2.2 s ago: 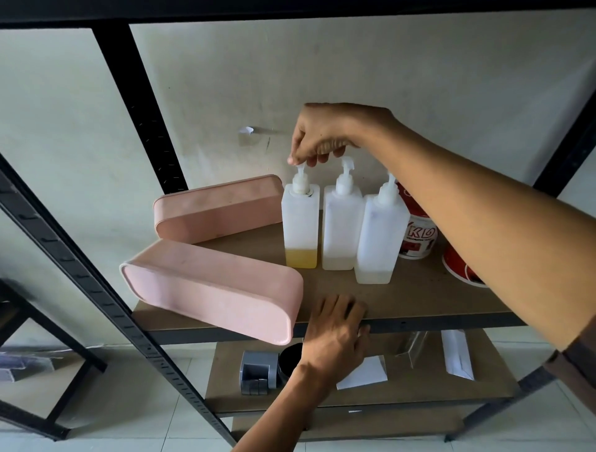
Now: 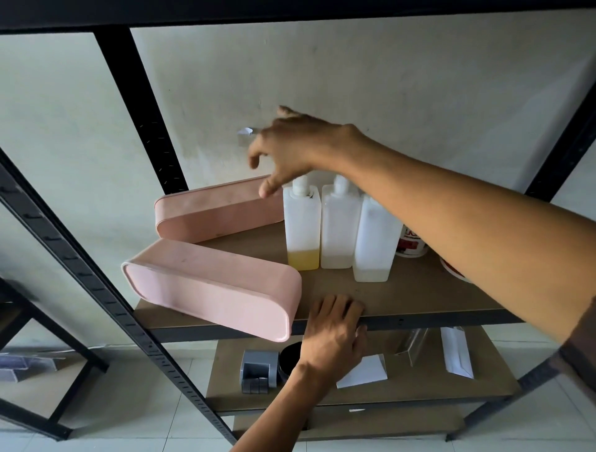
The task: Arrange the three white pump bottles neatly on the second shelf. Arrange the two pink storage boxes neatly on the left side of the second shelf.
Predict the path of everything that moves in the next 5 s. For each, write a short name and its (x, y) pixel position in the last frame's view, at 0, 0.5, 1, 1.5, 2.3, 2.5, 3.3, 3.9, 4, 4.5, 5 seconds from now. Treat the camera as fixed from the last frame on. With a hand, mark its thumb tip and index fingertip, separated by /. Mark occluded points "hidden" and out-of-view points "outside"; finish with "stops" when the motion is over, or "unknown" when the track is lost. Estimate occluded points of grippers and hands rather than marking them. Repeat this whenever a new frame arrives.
pink lidded storage box: (214, 287) (214, 287) (214, 287) (214, 287) (214, 287) (214, 287) (215, 272) stops
left hand: (361, 331)/(359, 308) (364, 326)/(361, 311) (364, 329)/(360, 313) (363, 332)/(359, 315) (363, 353)/(358, 307) (352, 365)/(354, 328) (355, 357)/(353, 314) (351, 356)/(354, 316) (347, 361)/(351, 321) (264, 347)/(258, 336) (210, 327)/(198, 315)
right hand: (256, 193)/(250, 160) (374, 175)/(385, 187) (351, 256)/(399, 230) (354, 257)/(396, 231) (334, 288)/(350, 266) (294, 309)/(311, 263) (272, 267)/(277, 271) (279, 255)/(289, 254) (265, 259)/(276, 251) (229, 264)/(242, 249) (208, 289)/(220, 252)

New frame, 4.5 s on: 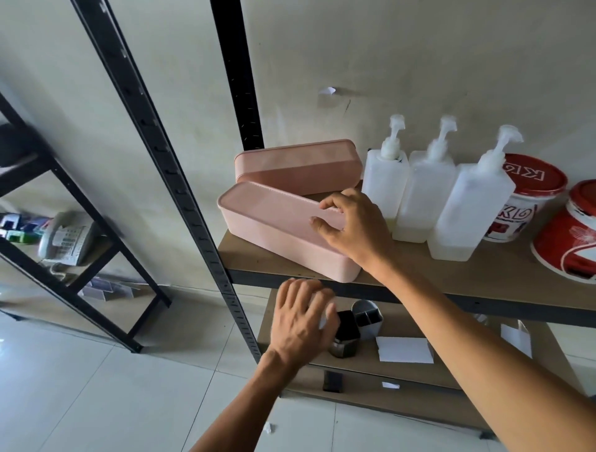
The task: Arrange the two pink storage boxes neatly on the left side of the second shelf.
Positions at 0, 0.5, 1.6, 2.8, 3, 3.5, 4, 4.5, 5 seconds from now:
pink lidded storage box: (289, 228) (288, 229) (278, 218) stops
left hand: (331, 303)/(328, 292) (281, 277)/(271, 265) stops
right hand: (310, 220)/(321, 208) (285, 241)/(297, 209) (287, 234)/(288, 203) (282, 164)/(290, 150) (281, 166)/(290, 146) (279, 183)/(292, 157) (277, 187)/(284, 164) (281, 188)/(288, 164) (269, 186)/(288, 161)

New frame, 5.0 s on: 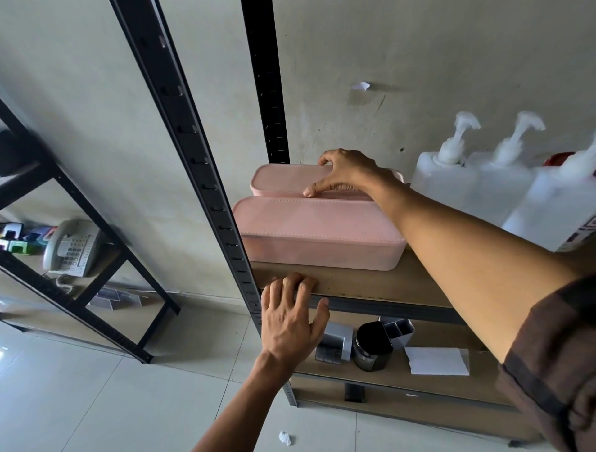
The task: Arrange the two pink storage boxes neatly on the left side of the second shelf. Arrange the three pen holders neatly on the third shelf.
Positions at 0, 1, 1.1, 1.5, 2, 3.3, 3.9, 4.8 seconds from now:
left hand: (322, 297)/(309, 282) (324, 297)/(309, 282) (323, 297)/(310, 282) (323, 297)/(310, 283) (323, 297)/(310, 283) (325, 296)/(309, 284) (343, 325)/(322, 283) (363, 403)/(348, 367)
right hand: (303, 195)/(319, 165) (314, 196)/(320, 176) (313, 195)/(319, 175) (313, 196)/(319, 178) (311, 195)/(314, 178) (306, 195)/(309, 170) (384, 304)/(377, 263) (389, 400)/(385, 370)

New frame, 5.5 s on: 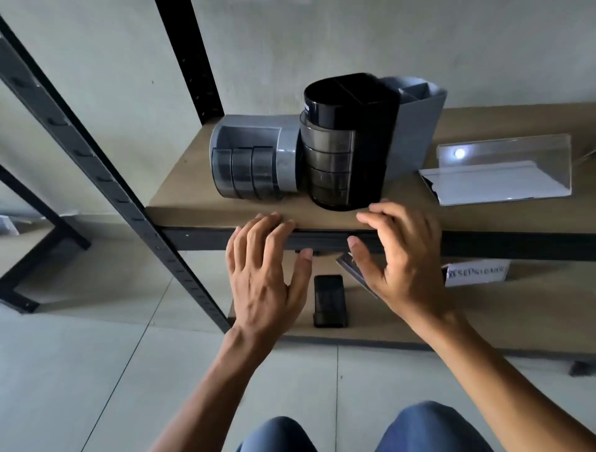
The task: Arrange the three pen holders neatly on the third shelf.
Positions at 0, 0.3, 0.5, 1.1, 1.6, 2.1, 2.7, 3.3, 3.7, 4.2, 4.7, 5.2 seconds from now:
gray pen holder with smoky drawers: (256, 157) (256, 157) (256, 157) (277, 158) (245, 142) (208, 149) (190, 161) (196, 158) (201, 157) (203, 160) (203, 160) (210, 153)
left hand: (305, 247)/(290, 223) (311, 240)/(283, 217) (327, 214)/(282, 112) (303, 196)/(292, 107) (286, 170)/(252, 90) (241, 135)/(181, 90) (230, 132)/(142, 94) (246, 156)/(158, 102) (246, 162)/(167, 108) (290, 179)/(182, 124) (293, 147)/(176, 104) (250, 162)/(184, 123)

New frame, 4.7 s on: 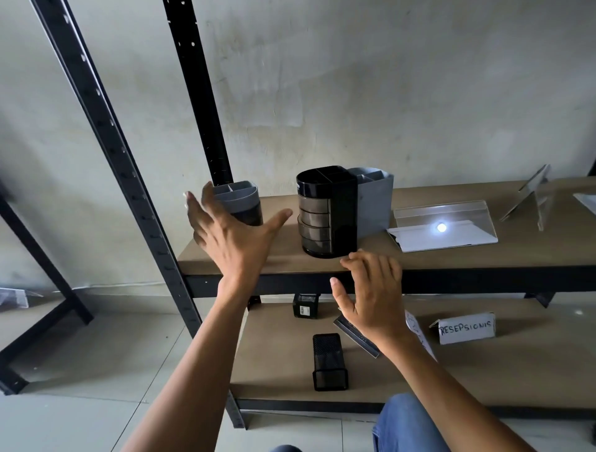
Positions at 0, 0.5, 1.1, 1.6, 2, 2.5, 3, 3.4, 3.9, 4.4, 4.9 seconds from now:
black Joyko pen holder: (327, 212) (327, 212) (327, 212) (326, 211) (319, 210) (321, 210) (317, 210) (300, 212) stops
left hand: (289, 210)/(210, 185) (258, 224)/(211, 199) (301, 223)/(242, 191) (339, 242)/(309, 200) (334, 235)/(296, 201) (336, 211)/(314, 191) (337, 208)/(314, 190) (322, 212)/(281, 193) (323, 218)/(277, 196) (330, 223)/(286, 201) (331, 223)/(286, 204)

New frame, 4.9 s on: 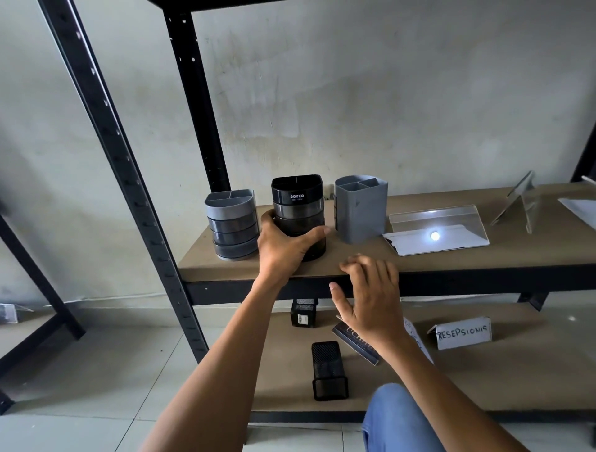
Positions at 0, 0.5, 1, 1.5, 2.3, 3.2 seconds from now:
left hand: (329, 228)/(285, 211) (327, 227)/(285, 210) (319, 256)/(264, 235) (344, 279)/(325, 266) (352, 275)/(336, 263) (352, 276)/(336, 263)
right hand: (335, 278)/(347, 268) (334, 278)/(345, 268) (334, 278)/(345, 267) (349, 252)/(352, 251) (338, 192)/(360, 193) (338, 188)/(361, 181)

